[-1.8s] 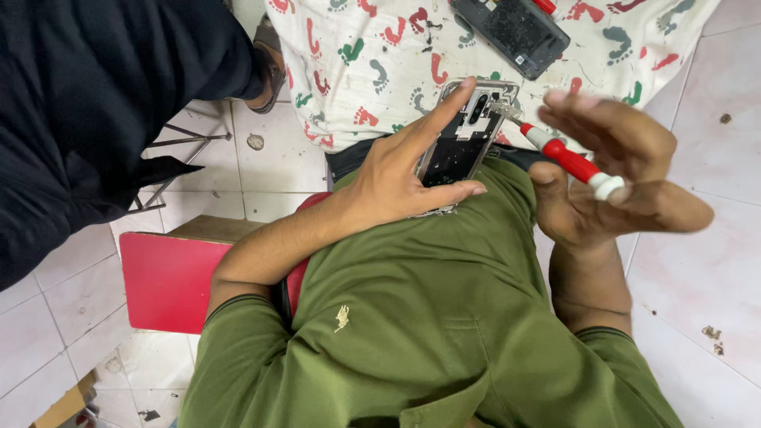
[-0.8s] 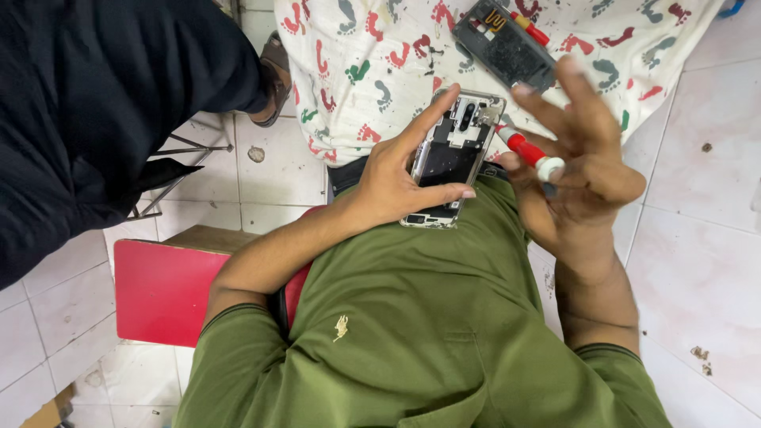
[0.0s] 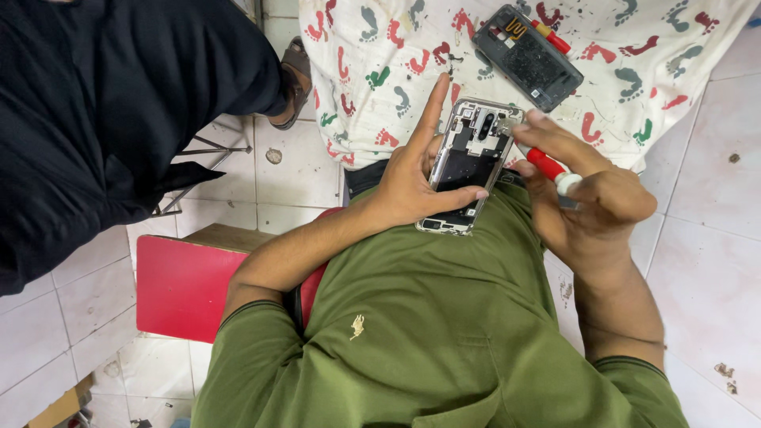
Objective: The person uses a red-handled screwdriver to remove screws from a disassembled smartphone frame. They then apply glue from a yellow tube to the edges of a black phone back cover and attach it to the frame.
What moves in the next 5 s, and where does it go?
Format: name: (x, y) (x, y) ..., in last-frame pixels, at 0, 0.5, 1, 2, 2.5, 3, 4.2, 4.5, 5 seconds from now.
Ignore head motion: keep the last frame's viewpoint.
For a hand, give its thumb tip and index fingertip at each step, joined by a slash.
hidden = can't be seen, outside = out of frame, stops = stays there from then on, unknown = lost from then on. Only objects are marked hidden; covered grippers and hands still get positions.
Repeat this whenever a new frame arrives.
disassembled smartphone frame: (471, 166) (508, 170) (454, 162) (481, 167) stops
red and white screwdriver: (543, 162) (675, 172) (658, 193) (590, 188) (591, 177) (595, 174) (565, 177) (514, 192) (597, 168)
left hand: (480, 195)/(436, 83) (465, 217)/(498, 161) (467, 131)/(457, 78) (498, 151)/(499, 146) (494, 144)/(497, 142) (495, 147)/(495, 143) (459, 131)/(470, 68) (448, 124)/(463, 73) (445, 126)/(478, 95)
right hand: (513, 155)/(586, 173) (654, 160)/(692, 149) (646, 199)/outside (570, 178)/(645, 190) (575, 174)/(663, 184) (579, 173)/(665, 185) (572, 174)/(625, 164) (512, 185)/(569, 171) (590, 161)/(699, 150)

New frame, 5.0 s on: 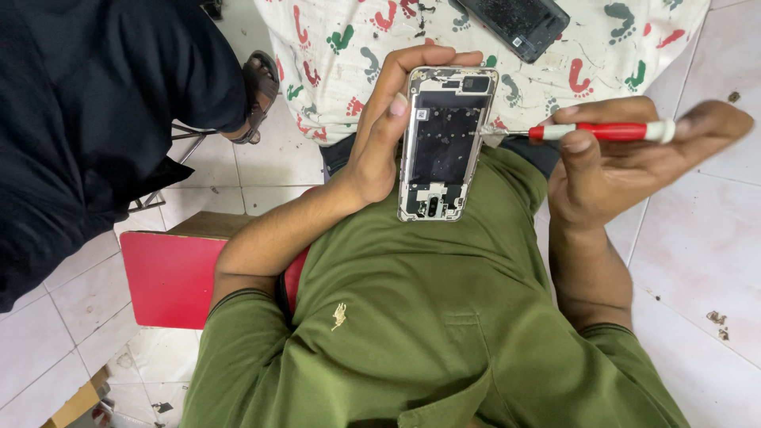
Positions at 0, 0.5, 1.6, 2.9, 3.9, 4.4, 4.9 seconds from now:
disassembled smartphone frame: (446, 144) (446, 149) (440, 159) (435, 148) (436, 149) (442, 151) (441, 154)
red and white screwdriver: (580, 132) (547, 126) (509, 123) (567, 107) (565, 145) (558, 123) (529, 109)
left hand: (401, 100)/(441, 57) (389, 137)/(447, 50) (366, 109)/(457, 56) (461, 137)/(458, 110) (451, 126)/(448, 114) (472, 150)/(399, 42) (477, 158)/(401, 40)
right hand: (572, 125)/(696, 102) (514, 126)/(622, 146) (472, 117)/(566, 132) (556, 111)/(671, 95) (550, 147)/(671, 143) (512, 124)/(581, 120) (485, 116)/(603, 120)

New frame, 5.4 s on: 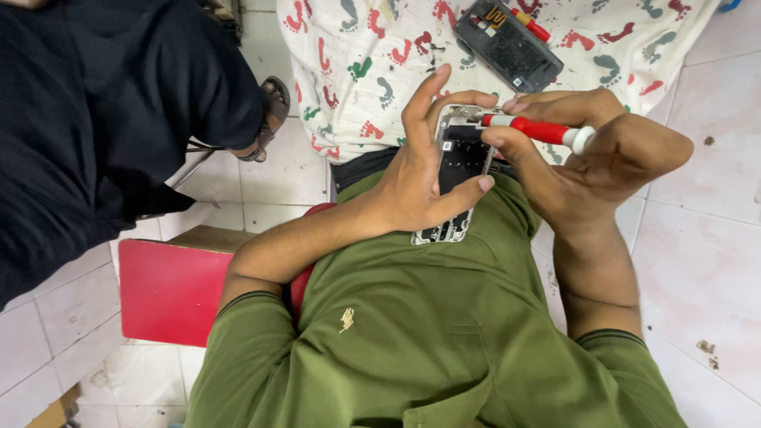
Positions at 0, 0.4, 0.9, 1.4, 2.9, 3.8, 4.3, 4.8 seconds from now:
red and white screwdriver: (528, 127) (521, 138) (510, 137) (501, 131) (560, 150) (566, 163) (584, 151) (570, 154)
left hand: (485, 177)/(434, 77) (477, 166)/(436, 79) (465, 151)/(441, 76) (459, 151)/(445, 90) (465, 149)/(465, 138) (475, 151)/(468, 120) (470, 147)/(453, 83) (469, 145)/(453, 90)
right hand: (497, 131)/(603, 133) (486, 136)/(580, 139) (480, 139)/(572, 149) (481, 140)/(553, 143) (544, 157)/(632, 166) (544, 159)/(647, 165) (558, 145)/(657, 174) (532, 143)/(635, 173)

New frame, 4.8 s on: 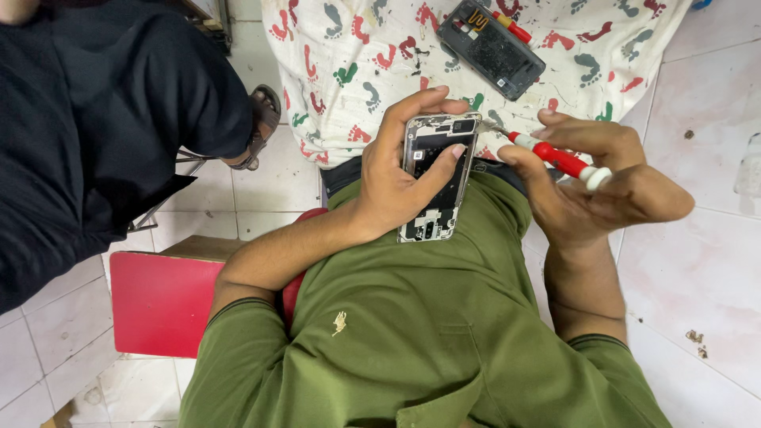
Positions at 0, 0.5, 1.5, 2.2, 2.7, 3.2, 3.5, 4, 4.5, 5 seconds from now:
red and white screwdriver: (549, 153) (545, 153) (542, 154) (536, 177) (567, 162) (550, 171) (556, 186) (552, 180) (544, 190) (543, 190)
left hand: (454, 148)/(435, 95) (451, 146)/(432, 98) (454, 151)/(437, 119) (455, 157)/(436, 134) (458, 160)/(458, 130) (462, 164)/(460, 143) (464, 175)/(464, 157) (466, 175)/(462, 155) (462, 171)/(456, 159) (461, 172)/(457, 157)
right hand: (513, 144)/(611, 170) (504, 149)/(604, 170) (505, 152)/(595, 177) (512, 172)/(560, 174) (542, 162)/(628, 177) (539, 174)/(618, 180) (550, 187)/(632, 191) (547, 175)/(627, 187) (535, 182)/(602, 209) (536, 184)/(604, 204)

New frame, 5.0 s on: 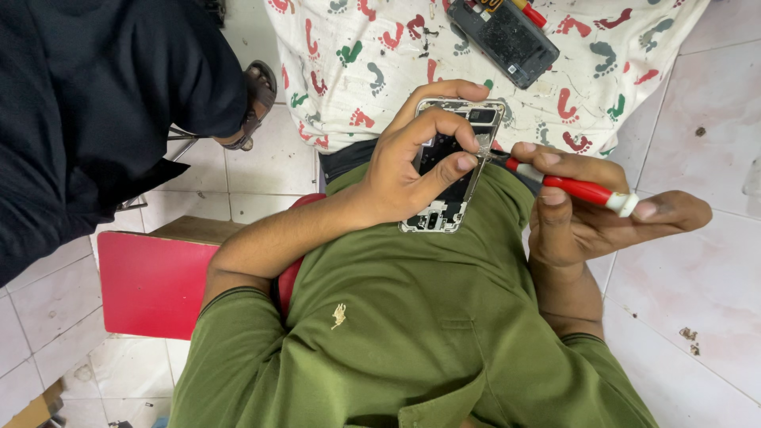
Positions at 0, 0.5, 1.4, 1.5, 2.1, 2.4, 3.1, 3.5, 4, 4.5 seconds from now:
red and white screwdriver: (559, 183) (565, 180) (570, 159) (567, 161) (557, 146) (533, 161) (541, 153) (532, 154) (524, 153) (528, 161)
left hand: (472, 161)/(468, 145) (470, 158)/(463, 151) (468, 141)/(468, 131) (470, 140)/(470, 131) (477, 155)/(460, 59) (472, 155)/(458, 62) (468, 147)/(465, 61) (469, 148)/(464, 65) (467, 148)/(464, 70) (468, 148)/(463, 75)
right hand: (551, 177)/(623, 201) (556, 174)/(630, 199) (558, 164)/(638, 189) (557, 159)/(647, 178) (536, 138)/(599, 146) (515, 151)/(595, 161) (499, 146)/(603, 160) (502, 155)/(586, 166) (500, 155)/(582, 172) (494, 159)/(580, 172)

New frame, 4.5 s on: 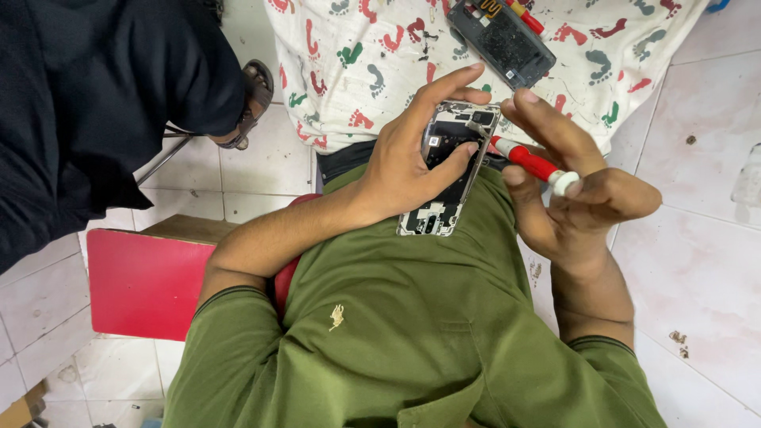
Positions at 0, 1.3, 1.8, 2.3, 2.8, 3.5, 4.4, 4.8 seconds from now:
red and white screwdriver: (528, 160) (585, 151) (554, 174) (562, 165) (554, 180) (572, 182) (553, 170) (528, 170)
left hand: (467, 148)/(464, 75) (488, 164)/(489, 140) (477, 149)/(480, 137) (484, 155)/(485, 138) (480, 144)/(479, 148) (475, 143)/(476, 142) (458, 138)/(452, 50) (463, 142)/(453, 53)
right hand: (494, 159)/(580, 172) (568, 145)/(656, 157) (531, 170)/(604, 189) (538, 162)/(588, 152) (533, 177)/(601, 190) (556, 176)/(625, 176) (532, 166)/(582, 156) (505, 168)/(511, 149)

